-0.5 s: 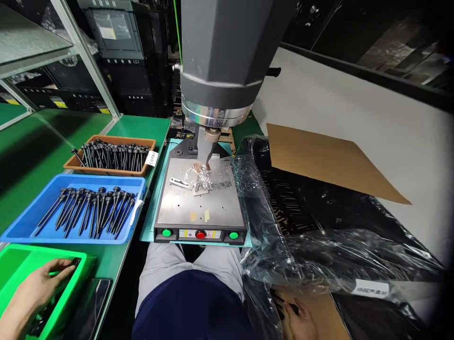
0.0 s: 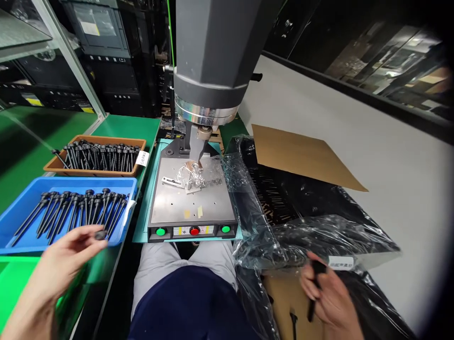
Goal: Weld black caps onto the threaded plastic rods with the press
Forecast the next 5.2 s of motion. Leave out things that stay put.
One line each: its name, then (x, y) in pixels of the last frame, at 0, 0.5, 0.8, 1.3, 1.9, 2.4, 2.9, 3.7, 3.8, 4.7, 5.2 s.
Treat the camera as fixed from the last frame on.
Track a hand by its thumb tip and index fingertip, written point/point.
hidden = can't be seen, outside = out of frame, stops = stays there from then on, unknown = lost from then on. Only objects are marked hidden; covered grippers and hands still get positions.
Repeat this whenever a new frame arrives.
black plastic cap: (101, 235) (189, 225) (189, 223) (193, 224) (202, 207) hidden hidden hidden hidden hidden hidden
black threaded plastic rod: (314, 289) (195, 228) (194, 226) (196, 227) (209, 226) (206, 188) hidden hidden hidden hidden hidden
left hand: (108, 241)/(102, 230) (188, 231)/(192, 217) (190, 231)/(193, 216) (192, 230)/(194, 218) (180, 198)/(177, 190) (189, 179)/(184, 172) (191, 176)/(183, 161) (186, 178)/(180, 163) (186, 178)/(180, 164) (184, 178)/(177, 163) (156, 212)/(143, 200)
right hand: (315, 268)/(308, 255) (191, 236)/(191, 228) (192, 231)/(191, 224) (193, 231)/(192, 227) (204, 208)/(199, 205) (197, 186)/(200, 179) (199, 171)/(200, 165) (195, 167)/(196, 160) (196, 172)/(200, 162) (216, 181)/(205, 180) (233, 219)/(235, 213)

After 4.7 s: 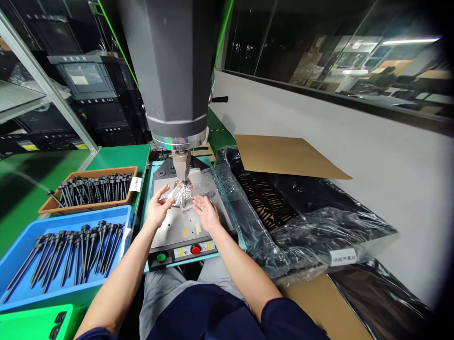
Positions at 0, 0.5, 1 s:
left hand: (175, 198)/(167, 184) (153, 237)/(139, 227) (159, 254)/(149, 243)
right hand: (206, 195)/(197, 196) (230, 231)/(232, 224) (228, 242)/(236, 230)

